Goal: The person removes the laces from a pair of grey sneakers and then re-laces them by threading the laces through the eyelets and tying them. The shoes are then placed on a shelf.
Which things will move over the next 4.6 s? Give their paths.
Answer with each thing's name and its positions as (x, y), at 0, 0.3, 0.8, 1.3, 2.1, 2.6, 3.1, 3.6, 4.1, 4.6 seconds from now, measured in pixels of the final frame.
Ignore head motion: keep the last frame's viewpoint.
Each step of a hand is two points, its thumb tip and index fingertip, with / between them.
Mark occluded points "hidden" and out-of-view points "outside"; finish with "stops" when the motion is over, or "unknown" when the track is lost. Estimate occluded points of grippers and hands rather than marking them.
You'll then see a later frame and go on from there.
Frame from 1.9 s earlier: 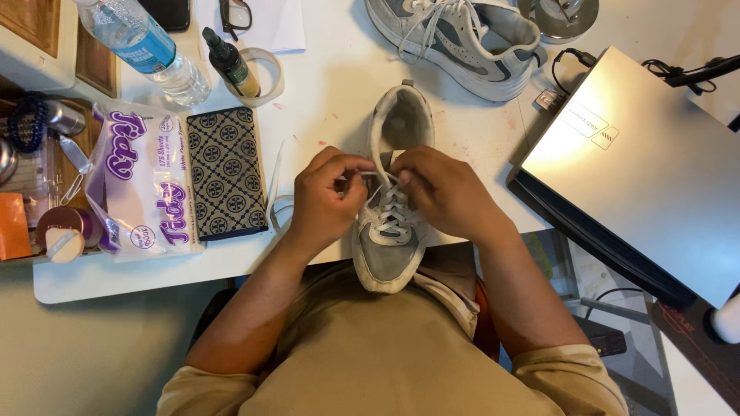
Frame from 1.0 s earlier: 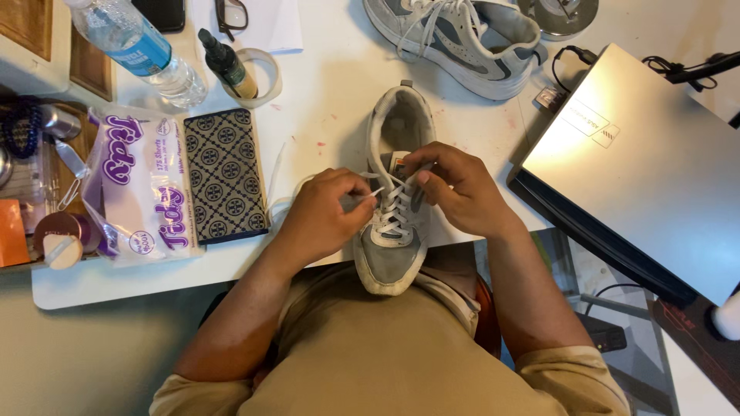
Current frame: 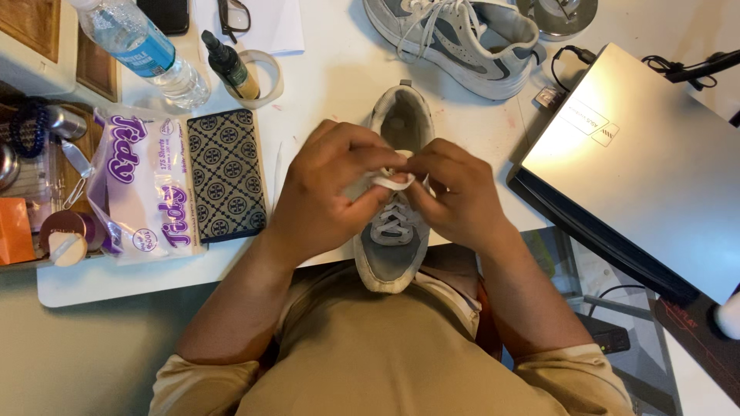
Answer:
white shoelace: (392, 185) (402, 187) (430, 179) (429, 193) (406, 195) (375, 215) (380, 217) (379, 198) (390, 205) (394, 206)
left hand: (385, 191)/(396, 165) (372, 172)/(403, 148) (376, 183)/(410, 161) (352, 221)/(379, 187) (292, 240)/(309, 217) (361, 225)/(360, 195) (378, 228)/(381, 220) (355, 184)/(356, 166) (395, 182)/(394, 176) (402, 181)/(403, 181)
right hand: (405, 183)/(403, 168) (453, 170)/(451, 165) (732, 128)/(682, 129) outside/(729, 141) (629, 125)/(602, 133) (402, 211)/(391, 207) (392, 225)/(384, 214) (421, 184)/(415, 150) (414, 178)/(405, 165) (413, 186)/(417, 177)

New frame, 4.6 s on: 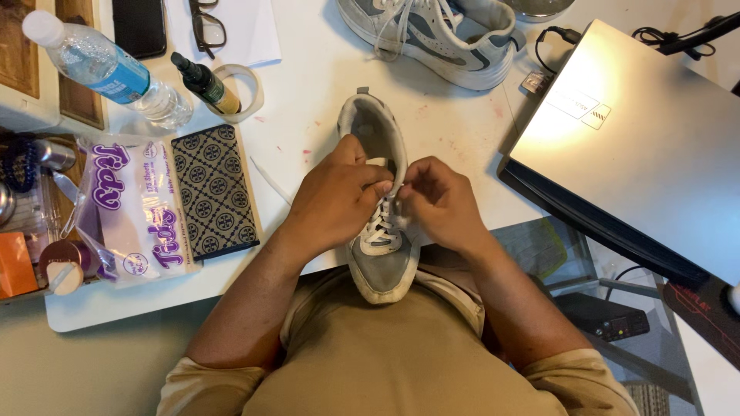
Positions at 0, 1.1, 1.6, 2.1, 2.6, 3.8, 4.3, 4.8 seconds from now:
white shoelace: (383, 210) (413, 181) (404, 191) (380, 205) (387, 196) (405, 190) (442, 187) (456, 188)
left hand: (387, 186)/(389, 184) (392, 192)/(382, 185) (378, 190)/(377, 177) (375, 192)/(374, 181) (375, 199)/(377, 188) (396, 198)/(392, 185) stops
right hand: (401, 189)/(405, 179) (547, 159)/(546, 168) (573, 191)/(563, 193) (399, 196)/(411, 187) (410, 194)/(415, 198) (473, 185)/(469, 196) (648, 180)/(630, 196) outside/(691, 211)

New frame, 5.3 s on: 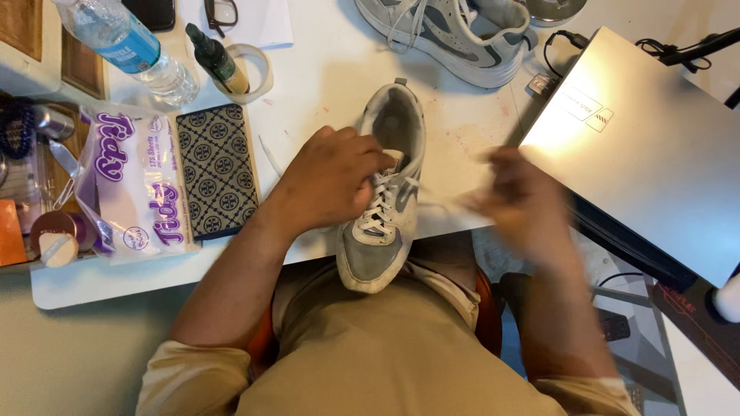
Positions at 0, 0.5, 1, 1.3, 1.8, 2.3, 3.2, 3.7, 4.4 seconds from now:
grey and white sneaker: (384, 191) (389, 173) (389, 168) (389, 167) (391, 161) (392, 162) (391, 164) (388, 69) (387, 111)
white shoelace: (387, 199) (420, 179) stops
left hand: (362, 185)/(390, 164) (379, 181)/(387, 157) (370, 207)/(368, 185) (372, 211)/(375, 178) (366, 146)/(371, 132) (384, 165)/(365, 170) (403, 208)/(411, 162) (389, 155)/(338, 75) (374, 152)/(349, 96)
right hand: (471, 197)/(485, 162) (406, 259)/(444, 161) (437, 230)/(459, 146) (438, 228)/(456, 146) (438, 224)/(442, 153) (439, 223)/(440, 154) (439, 226)/(440, 157) (453, 186)/(486, 136) (420, 171)/(439, 126)

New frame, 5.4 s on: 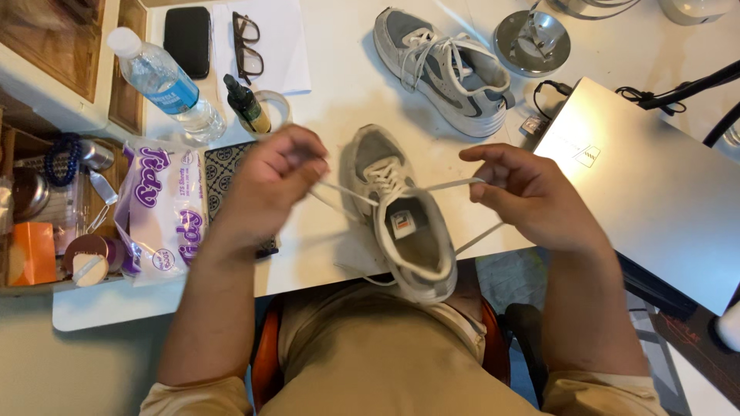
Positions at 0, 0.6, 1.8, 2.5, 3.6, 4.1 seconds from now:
grey and white sneaker: (399, 214) (347, 200) stops
white shoelace: (393, 191) (341, 177) (340, 182) (340, 175) (342, 160) (351, 157)
left hand: (321, 164)/(319, 154) (151, 141)/(132, 128) (276, 210)/(295, 195) (243, 145)/(228, 134) (354, 175)/(361, 160) (344, 178)/(331, 169)
right hand: (471, 190)/(458, 159) (543, 198)/(537, 210) (670, 70)/(686, 2) (397, 150)/(404, 178) (352, 145)/(341, 160) (374, 147)/(366, 170)

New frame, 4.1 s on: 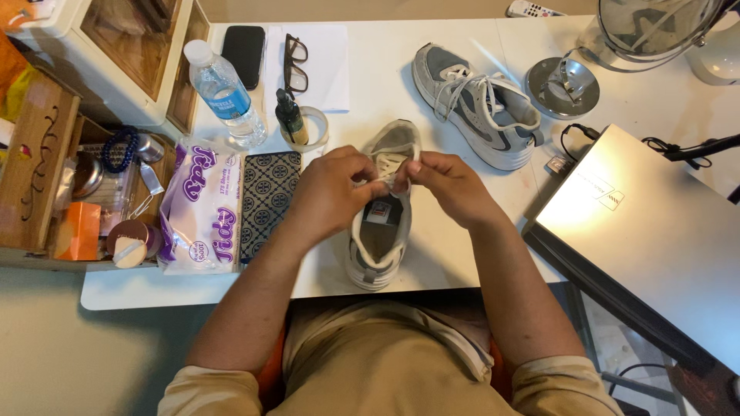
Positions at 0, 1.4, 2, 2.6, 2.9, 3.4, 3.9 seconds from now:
grey and white sneaker: (383, 208) (387, 205) (401, 242) stops
white shoelace: (391, 171) (403, 175) (411, 206) (417, 207) (422, 202) (432, 194) (431, 189)
left hand: (381, 190)/(370, 181) (392, 199)/(397, 172) (400, 216)/(398, 207) (383, 187)/(407, 200) (361, 163)/(386, 178) (411, 163)/(428, 163) (426, 183)/(421, 154)
right hand: (411, 165)/(401, 185) (542, 180)/(535, 177) (438, 222)/(420, 199) (468, 189)/(450, 207) (494, 170)/(477, 174) (482, 156)/(461, 153) (438, 177)/(432, 166)

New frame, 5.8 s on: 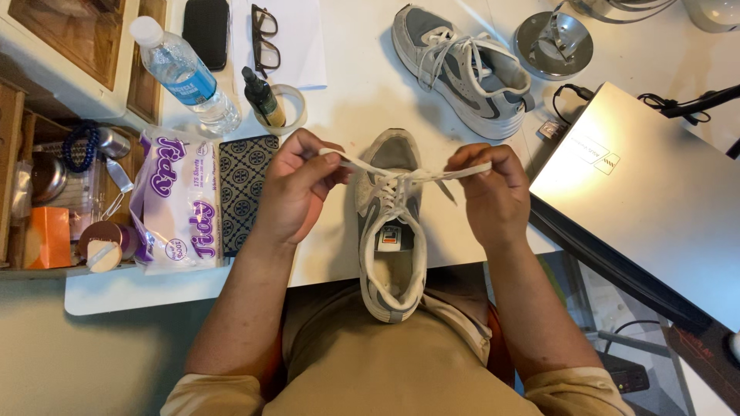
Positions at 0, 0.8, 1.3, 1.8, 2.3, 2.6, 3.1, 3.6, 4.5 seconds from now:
grey and white sneaker: (391, 226) (391, 226) (391, 226) (391, 226) (381, 215) (371, 198) (365, 195) (361, 210) (593, 269)
grey and white sneaker: (462, 72) (462, 72) (462, 72) (462, 72) (459, 70) (443, 144) (441, 199) (441, 193) outside
white shoelace: (399, 178) (397, 197) (399, 203) (387, 212) stops
left hand: (331, 156)/(325, 154) (324, 175)/(317, 172) (327, 182)/(321, 177) (349, 294)/(365, 276) (363, 209)/(364, 185) (355, 201)/(356, 179) (366, 237)/(361, 202) (384, 248)/(378, 215) (634, 363)/(631, 245)
right hand: (483, 167)/(479, 164) (507, 171)/(500, 176) (510, 184)/(505, 187) (443, 277)/(440, 251) (474, 125)/(496, 82) (444, 196)/(449, 188) (398, 270)/(439, 262) (411, 252)/(437, 256) (617, 394)/outside

